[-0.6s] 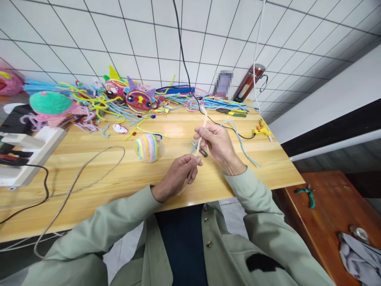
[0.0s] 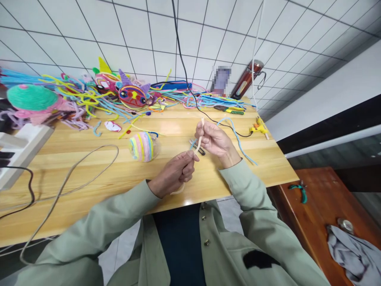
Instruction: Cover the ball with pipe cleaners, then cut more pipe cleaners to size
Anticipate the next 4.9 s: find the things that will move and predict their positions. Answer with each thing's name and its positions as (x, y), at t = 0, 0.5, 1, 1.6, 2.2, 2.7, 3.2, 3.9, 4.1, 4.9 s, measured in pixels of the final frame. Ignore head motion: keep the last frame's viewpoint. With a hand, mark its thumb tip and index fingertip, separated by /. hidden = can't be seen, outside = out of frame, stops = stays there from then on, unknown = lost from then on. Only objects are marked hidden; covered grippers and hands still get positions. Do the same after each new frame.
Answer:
cream pipe cleaner: (199, 141) (195, 144) (195, 140) (187, 143) (192, 157) (195, 164) (190, 160) (190, 159) (190, 159) (195, 145)
left hand: (197, 151)/(194, 161) (194, 152)/(193, 162) (188, 152)/(190, 158) (187, 148)/(188, 156) (181, 139)/(180, 143) (171, 132)/(170, 140) (179, 134)/(176, 143) (178, 132)/(177, 141) (178, 131)/(178, 140) (198, 149)/(194, 157)
right hand: (201, 126)/(199, 127) (196, 124)/(200, 127) (199, 120)/(201, 132) (206, 115)/(198, 124) (185, 135)/(188, 144) (186, 156)/(188, 158) (188, 159)/(188, 163) (187, 158)/(189, 163) (187, 157)/(189, 162) (194, 143)/(195, 146)

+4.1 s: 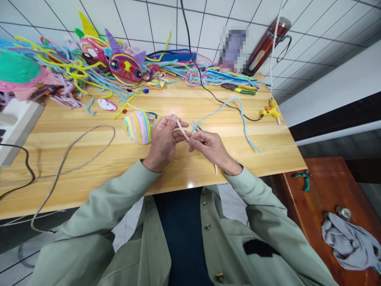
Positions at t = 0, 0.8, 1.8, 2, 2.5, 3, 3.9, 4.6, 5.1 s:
cream pipe cleaner: (190, 142) (197, 127) (215, 114) (212, 113) (214, 113) (213, 112) hidden hidden hidden
left hand: (177, 110)/(178, 121) (200, 131)/(196, 141) (208, 152)/(205, 156) (206, 155)/(208, 150) (206, 154)/(208, 152) (199, 150)/(199, 153) (205, 166)/(199, 176) (105, 82)/(110, 76) (106, 86)/(114, 86)
right hand: (187, 140)/(189, 146) (195, 123)/(197, 128) (213, 102)/(213, 112) (209, 105)/(211, 114) (211, 103)/(214, 110) (214, 96)/(217, 101) (226, 56)/(232, 63) (150, 96)/(151, 98) (116, 89)/(119, 89)

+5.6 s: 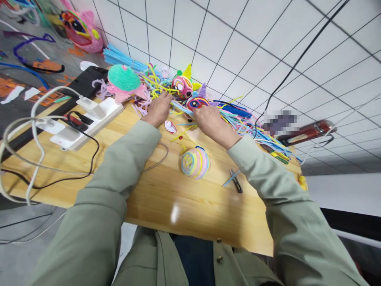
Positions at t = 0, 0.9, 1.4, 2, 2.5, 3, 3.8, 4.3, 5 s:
pink pipe cleaner: hidden hidden hidden hidden (256, 131) (252, 150) (245, 170) (263, 200) (295, 137)
long curved light blue pipe cleaner: hidden (241, 131) (242, 152) (235, 155) (227, 158) stops
light blue pipe cleaner: hidden (249, 136) (253, 147) (245, 147) (237, 146) stops
left hand: (169, 103)/(174, 101) (166, 98)/(167, 97) (166, 95)/(166, 95) (168, 97)/(168, 97) (166, 102)/(166, 88) (250, 120)/(232, 136) (263, 143)/(249, 161) (277, 196)/(259, 196) (246, 233)/(232, 234)

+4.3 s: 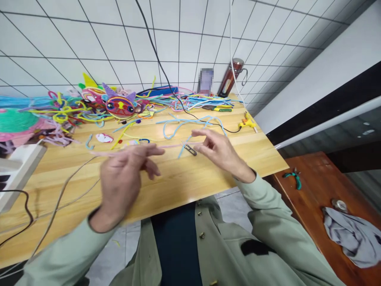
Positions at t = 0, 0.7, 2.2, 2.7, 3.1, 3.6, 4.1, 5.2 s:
pink pipe cleaner: (146, 149) (218, 86) hidden hidden hidden hidden hidden hidden
light blue pipe cleaner: (182, 122) (182, 122) (182, 122) (182, 122) (182, 122) (182, 119) (198, 82) (204, 97)
straight turquoise pipe cleaner: hidden hidden (206, 35) (194, 92) hidden hidden hidden hidden
left hand: (142, 140)/(153, 148) (197, 181)/(197, 189) (197, 183)/(191, 190) (196, 180)/(189, 190) stops
right hand: (193, 147)/(189, 136) (220, 92)/(219, 90) (201, 35)/(196, 36) (208, 83)/(207, 80) (189, 116)/(185, 115) (185, 118)/(180, 114) (192, 93)/(192, 95) (212, 95)/(211, 92)

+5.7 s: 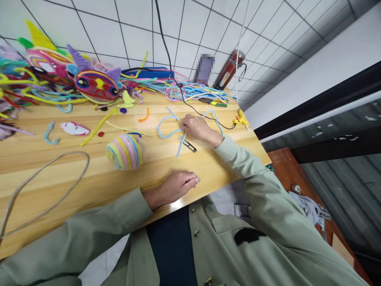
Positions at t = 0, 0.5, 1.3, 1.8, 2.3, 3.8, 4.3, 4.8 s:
long curved light blue pipe cleaner: (167, 136) (171, 130) (215, 155) (198, 135) (193, 129) (203, 133) (190, 138) (185, 146)
left hand: (197, 180)/(193, 189) (199, 184)/(195, 191) (206, 170)/(200, 177) (194, 151)/(193, 159) (184, 143)/(180, 149) (187, 156)/(180, 163) (189, 151)/(184, 155) (180, 141)/(186, 153)
right hand: (185, 126)/(183, 128) (191, 120)/(189, 122) (227, 143)/(215, 141) (206, 89)/(201, 108) (207, 98)/(203, 114) (226, 93)/(223, 108) (208, 103)/(199, 113) (189, 138)/(196, 148)

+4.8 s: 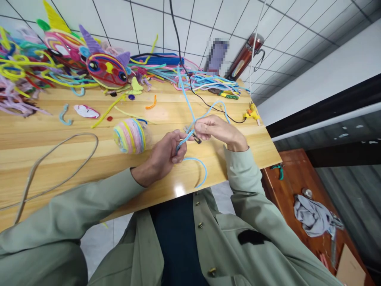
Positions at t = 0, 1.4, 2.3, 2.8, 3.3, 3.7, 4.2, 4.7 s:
long curved light blue pipe cleaner: (189, 133) (217, 126) (229, 111) (216, 102) (226, 78) (212, 83) (212, 83) (220, 63)
left hand: (184, 128)/(189, 141) (203, 155)/(200, 161) (202, 162)/(201, 170) (197, 161)/(199, 170) (199, 169)/(196, 178) (200, 169)/(193, 179) stops
right hand: (193, 124)/(201, 137) (227, 100)/(225, 110) (238, 85)/(241, 90) (236, 89)/(240, 90) (231, 63)/(227, 69) (208, 97)/(213, 98) (207, 93)/(212, 96) (214, 62)/(212, 68)

